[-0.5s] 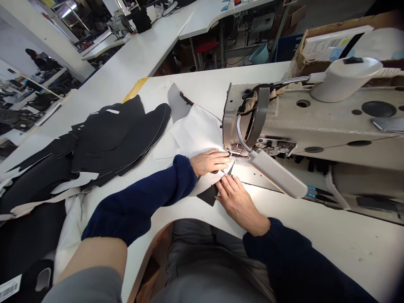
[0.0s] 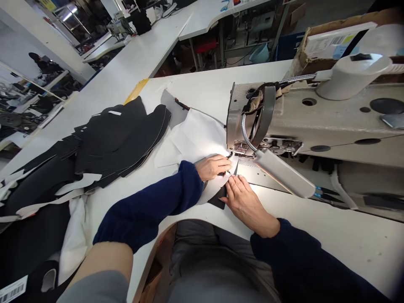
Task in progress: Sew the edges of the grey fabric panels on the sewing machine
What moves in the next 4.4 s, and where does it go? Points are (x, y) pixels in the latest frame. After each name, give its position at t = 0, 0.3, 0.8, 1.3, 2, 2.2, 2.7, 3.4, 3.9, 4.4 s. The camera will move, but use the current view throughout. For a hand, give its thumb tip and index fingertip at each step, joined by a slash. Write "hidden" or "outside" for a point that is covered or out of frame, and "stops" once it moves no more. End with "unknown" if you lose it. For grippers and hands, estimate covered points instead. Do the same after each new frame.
grey and black sewn panel with white lining: (196, 143) (198, 143) (196, 142) (197, 139) (197, 139) (197, 138) (198, 138) stops
left hand: (225, 170)/(233, 169) (226, 166)/(233, 166) (227, 166)/(233, 169) (234, 171)/(236, 162) (226, 168)/(232, 167) (227, 169)/(232, 168) (226, 170)/(232, 172) (223, 162)/(232, 163) (227, 160)/(233, 162) (227, 160)/(232, 157)
right hand: (222, 195)/(227, 180) (222, 195)/(225, 181) (220, 195)/(222, 183) (222, 190)/(221, 180) (221, 193)/(220, 182) (220, 193)/(220, 183) (220, 193)/(220, 182) (221, 187)/(221, 175) stops

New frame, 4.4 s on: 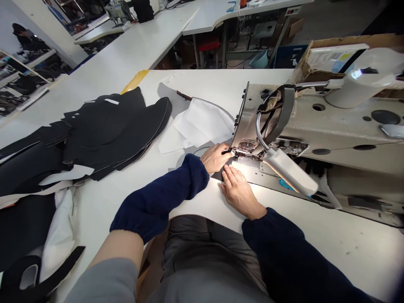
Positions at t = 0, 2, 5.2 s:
grey and black sewn panel with white lining: (200, 131) (157, 157) hidden
black leaf-shaped fabric panel: (143, 128) (143, 128) (133, 125)
left hand: (228, 159)/(232, 156) (124, 177)/(143, 178) (124, 144)/(125, 149)
right hand: (221, 183)/(222, 171) (227, 190)/(223, 178) unknown

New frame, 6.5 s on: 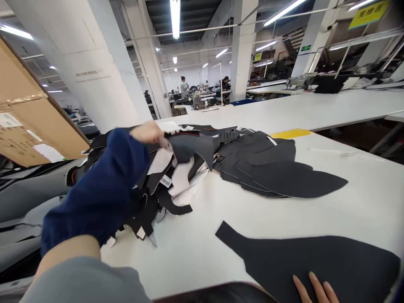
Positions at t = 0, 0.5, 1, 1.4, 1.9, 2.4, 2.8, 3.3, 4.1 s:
black leaf-shaped fabric panel: hidden hidden (316, 274) (317, 282) outside outside outside outside outside
grey curved panel with white lining: hidden (191, 176) (188, 181) (283, 181) (306, 232) (286, 241) (282, 222) (280, 245) (282, 250)

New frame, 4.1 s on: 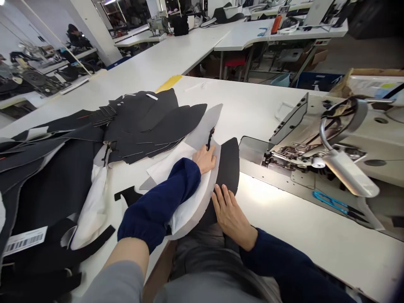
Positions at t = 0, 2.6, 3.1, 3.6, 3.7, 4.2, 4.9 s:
black leaf-shaped fabric panel: (222, 185) hidden hidden hidden hidden (272, 220) hidden
grey curved panel with white lining: (193, 173) (231, 183) (230, 184) (236, 180) (235, 173) (234, 169) (239, 158)
left hand: (214, 157)/(215, 147) (262, 169)/(262, 162) (261, 176)/(260, 164) (262, 179)/(265, 172) (258, 198)/(265, 190) (256, 196)/(264, 190) (257, 183)/(263, 182)
right hand: (218, 211)/(212, 194) (232, 222)/(223, 218) (223, 228)/(218, 226) (232, 226)/(222, 223) (232, 235)/(225, 234) (232, 235)/(230, 228) (222, 236)/(226, 210)

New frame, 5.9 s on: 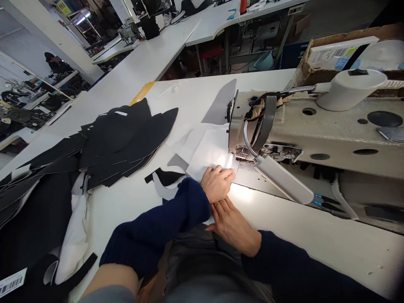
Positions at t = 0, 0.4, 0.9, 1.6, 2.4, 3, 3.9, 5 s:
black leaf-shaped fabric panel: hidden (208, 199) (211, 193) hidden hidden (209, 191) (214, 195) (217, 193)
grey curved panel with white lining: (207, 153) (207, 148) (207, 147) (208, 144) (207, 140) (204, 140) (201, 142) (200, 143)
left hand: (231, 183)/(235, 176) (226, 182)/(234, 177) (227, 178)/(235, 173) (226, 181)/(234, 178) (224, 179)/(226, 178) (222, 177)/(232, 172) (226, 176)/(224, 176) (231, 175)/(232, 174)
right hand: (204, 227)/(209, 201) (210, 222)/(209, 194) (207, 222)/(212, 192) (203, 218)/(206, 196) (204, 212)/(210, 190) (216, 204)/(221, 183) (218, 203)/(224, 184) (217, 201)/(218, 186)

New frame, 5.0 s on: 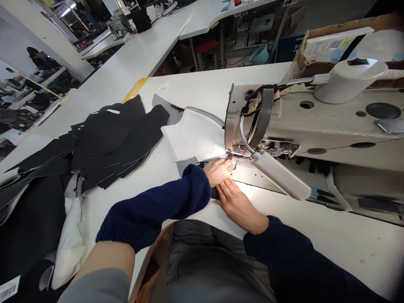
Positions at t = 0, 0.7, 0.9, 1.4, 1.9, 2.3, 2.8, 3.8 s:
black leaf-shaped fabric panel: (215, 190) (216, 182) (216, 179) (217, 175) (216, 176) (221, 172) (209, 192) hidden
grey curved panel with white lining: (196, 140) (197, 136) (197, 135) (198, 132) (197, 131) (196, 131) (190, 144) (144, 167)
left hand: (229, 171)/(229, 170) (227, 167)/(228, 165) (226, 165)/(230, 161) (227, 163)/(230, 161) (227, 164)/(231, 160) (223, 158)/(226, 151) (205, 180)/(212, 174) (126, 186)/(134, 192)
right hand: (215, 198)/(216, 183) (216, 194)/(216, 180) (215, 192)/(216, 177) (215, 190)/(217, 175) (215, 190)/(217, 175) (220, 188)/(217, 180) (233, 197)/(230, 186) (227, 197)/(224, 183)

